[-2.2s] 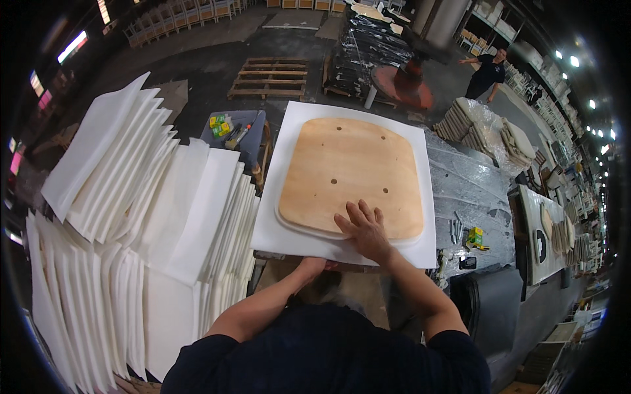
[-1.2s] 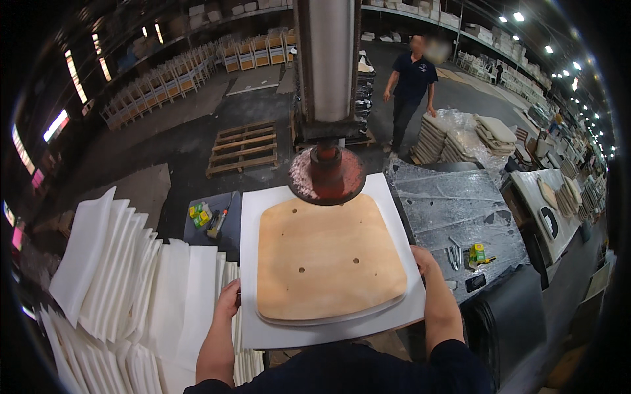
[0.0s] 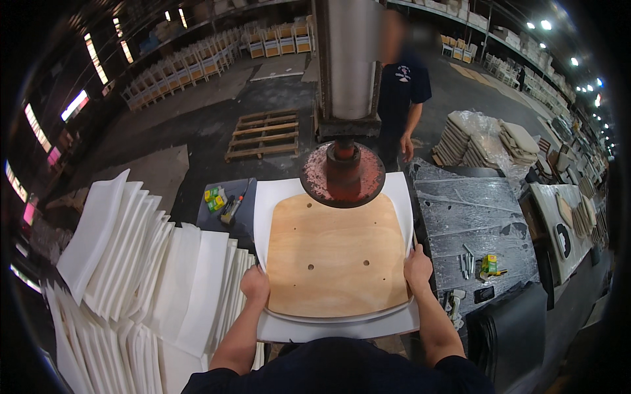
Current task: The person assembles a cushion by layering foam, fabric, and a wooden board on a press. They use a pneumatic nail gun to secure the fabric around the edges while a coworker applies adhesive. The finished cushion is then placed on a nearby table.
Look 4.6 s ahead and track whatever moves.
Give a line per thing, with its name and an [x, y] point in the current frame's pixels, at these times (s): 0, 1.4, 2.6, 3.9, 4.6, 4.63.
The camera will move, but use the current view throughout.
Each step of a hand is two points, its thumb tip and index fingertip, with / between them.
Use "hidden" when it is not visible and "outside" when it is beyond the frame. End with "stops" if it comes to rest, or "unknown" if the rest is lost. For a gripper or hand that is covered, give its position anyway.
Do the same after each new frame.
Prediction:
left hand: [259, 264]/[258, 270] [259, 264]/[258, 270] [263, 263]/[260, 270] [314, 293]/[313, 268] [318, 301]/[316, 273] [317, 303]/[316, 275]
right hand: [411, 249]/[415, 251] [412, 250]/[416, 253] [408, 253]/[415, 254] [360, 280]/[370, 257] [360, 288]/[370, 261] [360, 288]/[371, 260]

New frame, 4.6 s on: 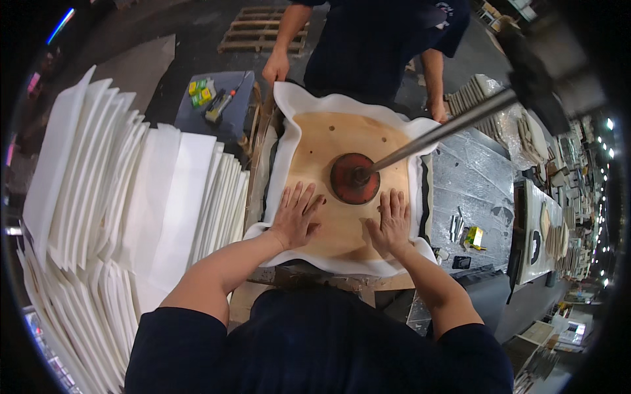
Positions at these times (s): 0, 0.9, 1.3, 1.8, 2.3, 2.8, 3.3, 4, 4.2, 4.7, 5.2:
white foam sheet: [339, 266] [346, 246] [351, 252] [344, 245] [344, 242] [341, 245] [339, 246] stops
black fabric sheet: [333, 275] [342, 265] [352, 268] [344, 262] [344, 259] [345, 262] [346, 264] [344, 265] [345, 264] [342, 265] [340, 265]
left hand: [316, 236]/[322, 204] [330, 241]/[318, 236] [323, 266]/[331, 255] [329, 248]/[326, 243] [330, 245]/[326, 241] [330, 253]/[323, 245] [328, 255]/[321, 249] stops
right hand: [366, 228]/[383, 200] [368, 245]/[370, 238] [367, 249]/[371, 240] [357, 254]/[357, 249] [355, 250]/[355, 246] [351, 251]/[352, 246] [348, 254]/[350, 247] [351, 258]/[347, 250] [350, 258]/[347, 249] [347, 262]/[344, 253] [347, 263]/[344, 256]

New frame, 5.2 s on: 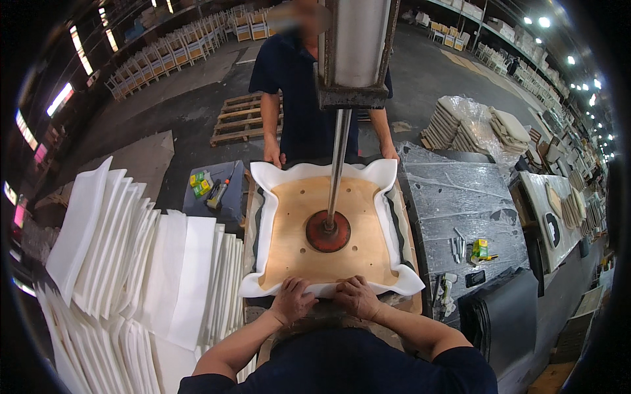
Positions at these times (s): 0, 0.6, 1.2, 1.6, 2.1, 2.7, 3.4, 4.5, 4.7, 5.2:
white foam sheet: [323, 290] [322, 290] [330, 292] [331, 293] [328, 296] [306, 308] [313, 304] [315, 300] [316, 297] [329, 305]
black fabric sheet: [324, 302] [324, 303] [329, 306] [331, 304] [328, 308] [321, 313] [314, 309] [317, 311] [318, 309] [342, 311]
left hand: [316, 302]/[311, 297] [316, 302]/[310, 297] [315, 304]/[314, 298] [318, 305]/[314, 301] [315, 308]/[310, 305] [316, 311]/[326, 315] [323, 303]/[325, 310] [326, 308]/[327, 319] [325, 308]/[328, 318] [349, 304]/[356, 304]
right hand: [340, 304]/[335, 299] [339, 306]/[333, 299] [344, 306]/[340, 302] [346, 301]/[344, 300] [344, 307]/[343, 303] [339, 307]/[323, 290] [337, 293]/[315, 277] [342, 288]/[317, 275] [341, 288]/[318, 272] [371, 297]/[347, 279]

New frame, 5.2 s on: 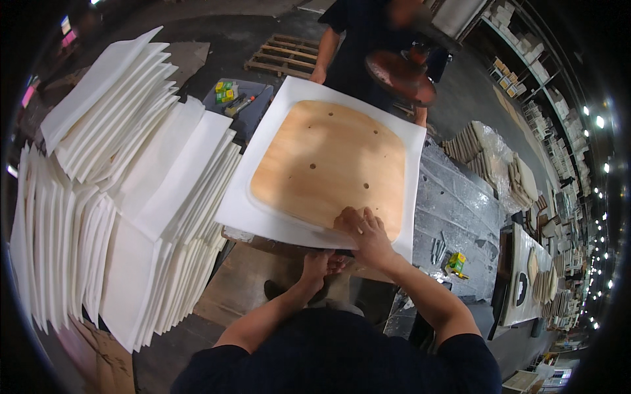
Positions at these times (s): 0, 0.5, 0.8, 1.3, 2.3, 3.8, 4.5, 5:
white foam sheet: [312, 238] [309, 233] [309, 234] [308, 233] [287, 234] [315, 244] stops
black fabric sheet: [320, 251] [318, 246] [318, 246] [318, 244] [277, 245] hidden hidden hidden
left hand: [331, 245]/[337, 249] [341, 251]/[338, 261] [341, 244]/[347, 255] [330, 246]/[332, 253] [243, 217]/[251, 211] [265, 159]/[251, 158] [267, 163]/[260, 150] [265, 163]/[262, 149]
right hand: [354, 248]/[341, 218] [355, 233]/[337, 215] [351, 236]/[338, 220] [352, 238]/[340, 217] [292, 234]/[285, 201] [382, 192]/[396, 195] [385, 193]/[393, 185] [387, 194]/[393, 185]

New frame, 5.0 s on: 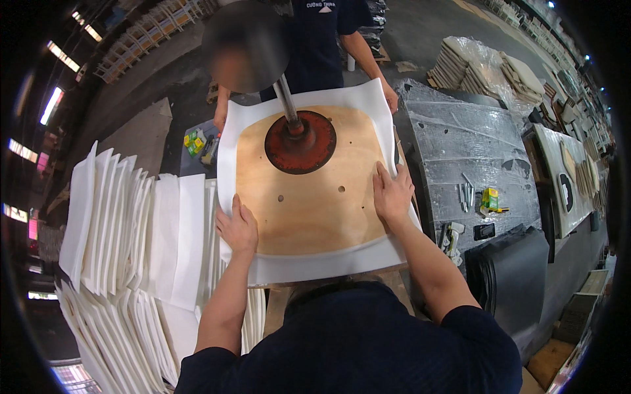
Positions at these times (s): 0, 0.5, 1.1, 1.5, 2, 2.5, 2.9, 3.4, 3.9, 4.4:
white foam sheet: [319, 266] [318, 266] [321, 258] [317, 252] stops
left hand: [244, 206]/[236, 194] [244, 208]/[237, 195] [255, 204]/[247, 193] [285, 216]/[279, 193] [287, 226]/[285, 197] [288, 221]/[285, 193] [272, 260]/[280, 262] [285, 249]/[299, 260] [321, 255]/[332, 267] [380, 250]/[391, 255]
right hand: [377, 176]/[381, 163] [378, 177]/[381, 165] [375, 181]/[378, 168] [344, 198]/[344, 184] [340, 210]/[344, 184] [340, 205]/[345, 179] [397, 216]/[390, 222] [372, 245]/[363, 253] [409, 233]/[402, 242] [395, 240]/[400, 257]

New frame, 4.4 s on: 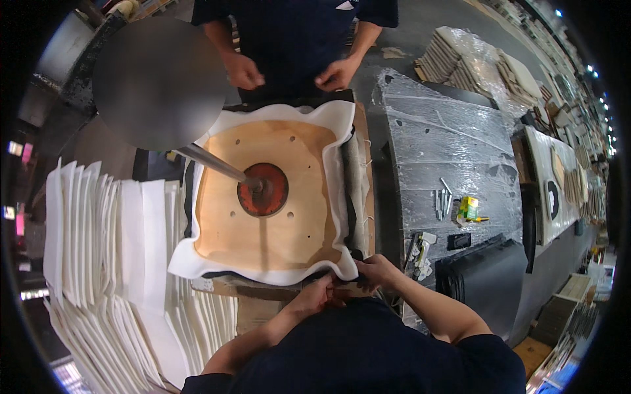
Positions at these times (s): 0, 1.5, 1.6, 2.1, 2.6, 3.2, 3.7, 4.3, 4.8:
black fabric sheet: [266, 287] [283, 283] [278, 283] [278, 280] [275, 280] [268, 278] [268, 281] [272, 272] [270, 283]
left hand: [335, 272]/[348, 275] [202, 277]/[205, 274] [211, 273]/[205, 269] [221, 267]/[222, 281] [216, 268]/[213, 284] [205, 267]/[205, 282] [229, 291]/[240, 292] [255, 261]/[271, 278] [252, 270]/[257, 295]
right hand: [353, 261]/[358, 277] [351, 270]/[344, 277] [296, 288]/[292, 289] [222, 280]/[224, 288] [218, 275]/[215, 279] [211, 264]/[218, 276] [285, 277]/[279, 285] [283, 257]/[279, 278] [279, 272]/[280, 291]

